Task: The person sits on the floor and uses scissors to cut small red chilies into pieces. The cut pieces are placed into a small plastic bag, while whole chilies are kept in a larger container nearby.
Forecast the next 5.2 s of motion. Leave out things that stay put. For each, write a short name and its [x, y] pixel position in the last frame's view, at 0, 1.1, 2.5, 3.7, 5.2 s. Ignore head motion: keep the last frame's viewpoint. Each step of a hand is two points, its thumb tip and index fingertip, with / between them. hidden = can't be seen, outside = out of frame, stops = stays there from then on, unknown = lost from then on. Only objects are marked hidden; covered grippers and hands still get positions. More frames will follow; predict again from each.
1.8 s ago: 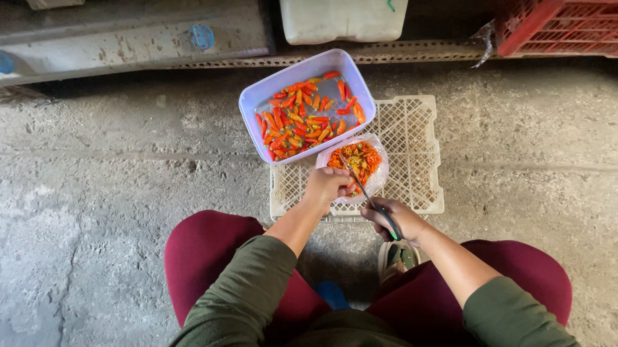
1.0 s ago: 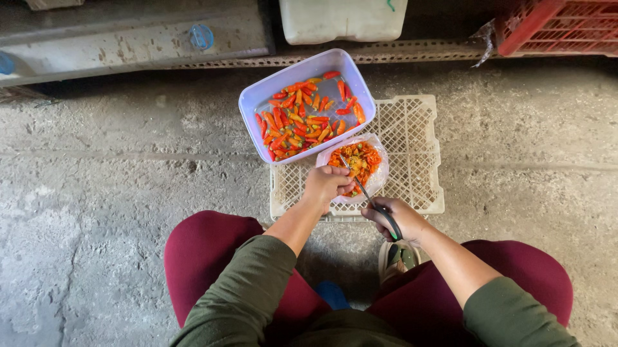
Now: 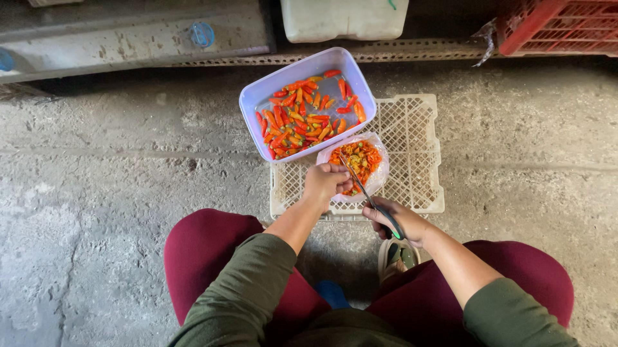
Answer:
handful of small chilies: hidden hidden [317, 120] [351, 176] [347, 177]
left hand: [346, 174]/[346, 172] [351, 162]/[348, 165] [323, 117]/[319, 112] [352, 174]/[352, 169] [346, 178]/[347, 174]

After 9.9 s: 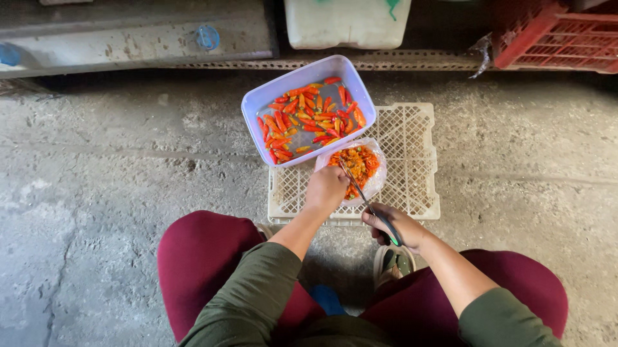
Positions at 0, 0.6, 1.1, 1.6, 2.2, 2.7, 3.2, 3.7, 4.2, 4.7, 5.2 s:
handful of small chilies: hidden hidden [326, 118] [280, 115] [283, 126] [326, 179] [341, 177] [328, 172] [335, 174] [336, 180] [335, 179]
left hand: [347, 178]/[343, 182] [328, 140]/[327, 131] [329, 132]/[331, 132] [282, 112]/[281, 109] [283, 111]/[286, 111] [332, 166]/[332, 165] [342, 174]/[338, 166] [331, 161]/[327, 159] [342, 172]/[339, 163] [343, 178]/[344, 170] [342, 175]/[340, 169]
right hand: [361, 215]/[364, 222] [367, 213]/[373, 219] [367, 214]/[371, 220] [365, 214]/[371, 219] [367, 213]/[369, 215] [364, 217]/[362, 215] [360, 209]/[362, 214] [358, 210]/[358, 212] [361, 208]/[360, 212] [361, 208]/[360, 214] [362, 209]/[357, 210]

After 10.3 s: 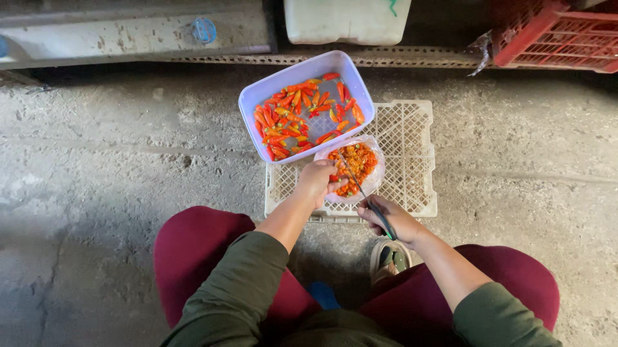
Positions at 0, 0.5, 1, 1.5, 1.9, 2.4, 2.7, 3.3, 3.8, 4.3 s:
left hand: [336, 169]/[337, 164] [347, 178]/[346, 173] [345, 176]/[345, 172] [347, 179]/[346, 175] [347, 174]/[346, 171] [348, 179]/[347, 174] [347, 178]/[346, 174] [346, 179]/[345, 176] [345, 177]/[343, 173] [343, 173]/[342, 169]

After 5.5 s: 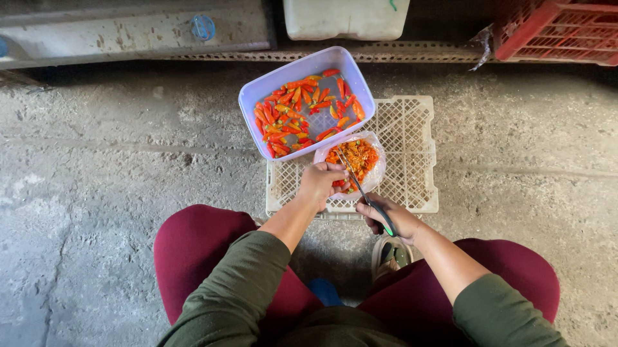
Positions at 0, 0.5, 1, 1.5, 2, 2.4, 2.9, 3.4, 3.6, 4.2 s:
handful of small chilies: [339, 180] [338, 179] [340, 181] [340, 181] [333, 171] [335, 166] [345, 174] stops
left hand: [345, 172]/[342, 170] [341, 171]/[339, 169] [344, 173]/[343, 172] [345, 172]/[343, 172] [330, 172]/[334, 161] [335, 167]/[332, 158] [344, 176]/[342, 169] [346, 177]/[343, 171] [344, 174]/[342, 168] [341, 175]/[343, 170]

